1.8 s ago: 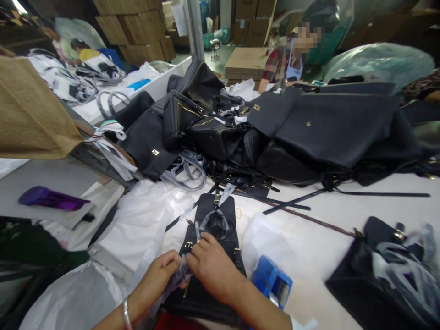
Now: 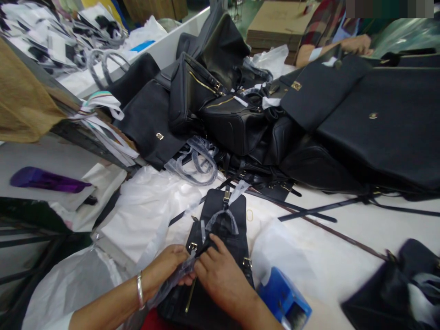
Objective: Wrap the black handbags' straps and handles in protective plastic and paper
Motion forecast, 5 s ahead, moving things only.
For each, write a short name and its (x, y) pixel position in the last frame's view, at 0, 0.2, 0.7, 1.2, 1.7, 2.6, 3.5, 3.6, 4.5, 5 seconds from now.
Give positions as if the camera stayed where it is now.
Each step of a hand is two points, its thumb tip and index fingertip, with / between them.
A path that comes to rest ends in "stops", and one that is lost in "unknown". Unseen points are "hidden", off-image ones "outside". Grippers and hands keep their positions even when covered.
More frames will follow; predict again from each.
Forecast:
plastic-wrapped long straps: (175, 277) (175, 272) (172, 274) (181, 257) (168, 270) (188, 254) (208, 236) stops
left hand: (192, 253)/(191, 263) (190, 254)/(190, 264) (189, 270)/(187, 277) (185, 258)/(180, 268) (180, 248)/(183, 265) (191, 244)/(190, 258) (208, 231)/(207, 240) (208, 231)/(207, 238) stops
right hand: (204, 266)/(203, 265) (207, 256)/(206, 254) (204, 256)/(193, 244) (202, 253)/(200, 253) (198, 254)/(200, 258) (200, 253)/(198, 252) (214, 234)/(211, 235) (217, 232)/(213, 231) (218, 236)/(218, 233) (220, 225)/(214, 228)

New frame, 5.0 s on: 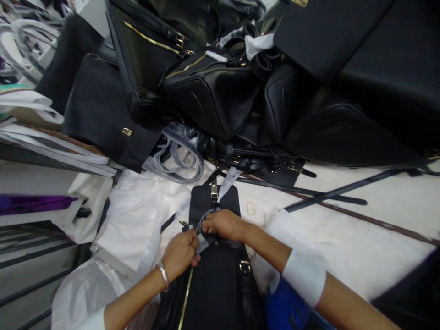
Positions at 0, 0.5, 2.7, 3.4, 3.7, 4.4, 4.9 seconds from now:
black backpack with gold zipper: (213, 269) (213, 270) (198, 270) (199, 285) (203, 277) (211, 267) (211, 269)
plastic-wrapped long straps: (201, 242) (200, 242) (231, 76) (257, 162) (259, 156) (272, 148) (274, 146)
right hand: (213, 229)/(205, 234) (210, 231)/(203, 235) (204, 240)/(197, 243) (220, 233)/(219, 230) (224, 229)/(224, 233) (230, 234)/(229, 239) (226, 217)/(226, 214)

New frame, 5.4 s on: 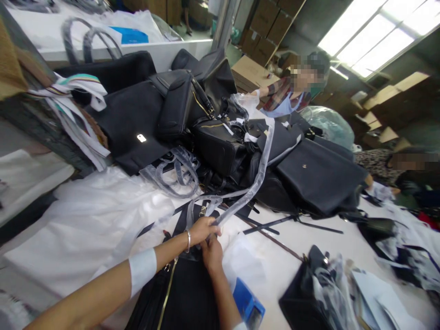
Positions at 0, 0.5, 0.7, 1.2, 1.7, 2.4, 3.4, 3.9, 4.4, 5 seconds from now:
black backpack with gold zipper: (187, 280) (189, 280) (190, 281) (190, 281) (191, 282) (186, 280) (185, 283) (186, 285) (185, 285) (184, 289)
plastic-wrapped long straps: (251, 191) (250, 185) (251, 184) (252, 182) (253, 182) (250, 186) (251, 195) stops
left hand: (222, 226)/(221, 230) (221, 217)/(220, 221) (220, 221)/(217, 226) (216, 219)/(213, 224) (213, 223)/(213, 229) (206, 248)/(210, 239) (201, 226)/(200, 231) (202, 230)/(201, 234) (200, 235)/(201, 241) (193, 245)/(192, 248)
right hand: (203, 238)/(203, 233) (206, 238)/(206, 234) (207, 240)/(207, 236) (207, 244)/(204, 240) (207, 248)/(205, 243) (195, 225)/(198, 222) (194, 236)/(194, 237) (195, 238)/(193, 238) unknown

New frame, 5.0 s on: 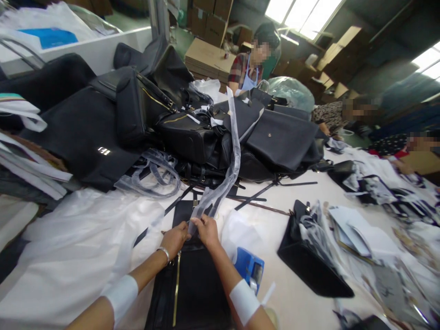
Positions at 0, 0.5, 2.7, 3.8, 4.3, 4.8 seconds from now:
black backpack with gold zipper: (191, 273) (190, 276) hidden outside outside outside
small white wrapping paper: hidden hidden (274, 260) (161, 320) (169, 317) (163, 318)
left hand: (190, 235)/(190, 238) (169, 250)/(173, 245) unknown
right hand: (194, 219)/(193, 222) (196, 232)/(196, 228) (291, 267)/(286, 266) (175, 312)/(173, 295) (178, 306)/(176, 295) (179, 299)/(176, 285)

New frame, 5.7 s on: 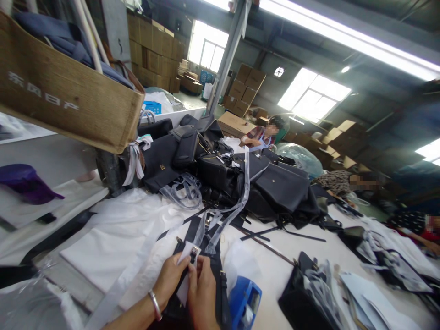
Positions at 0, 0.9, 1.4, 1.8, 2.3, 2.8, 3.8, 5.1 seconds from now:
black backpack with gold zipper: (195, 289) (193, 289) (198, 283) (204, 272) (206, 279) (207, 283) (198, 289) (193, 288)
small white wrapping paper: (188, 266) (190, 265) (197, 272) (205, 275) (198, 295) (195, 288) (190, 282) (199, 280)
left hand: (193, 255)/(196, 255) (196, 265)/(201, 261) (201, 271)/(202, 271) (190, 285)/(204, 284) (209, 291)/(204, 281) (208, 283)/(203, 272) (204, 271)/(201, 268) (207, 281)/(205, 276)
right hand: (195, 264)/(195, 261) (194, 262)/(202, 263) (205, 265)/(203, 262) (208, 274)/(205, 268) (219, 309)/(221, 294) outside outside (213, 287)/(208, 286)

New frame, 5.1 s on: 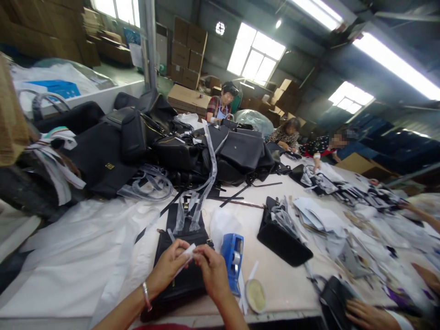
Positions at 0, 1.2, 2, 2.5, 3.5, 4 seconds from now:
black backpack with gold zipper: (180, 266) (182, 263) (189, 263) (189, 265) (190, 267) (184, 269)
small white wrapping paper: (184, 257) (177, 260) (176, 253) (172, 258) (176, 258) (173, 260)
left hand: (192, 254)/(190, 250) (184, 249)/(186, 248) (177, 259)/(181, 255) (180, 264)/(181, 258) (183, 262)/(181, 257) (179, 259)/(181, 260)
right hand: (199, 256)/(194, 257) (187, 239)/(185, 242) (174, 261)/(176, 253) (193, 289)/(196, 265) (239, 298)/(238, 308) (237, 299)/(237, 309)

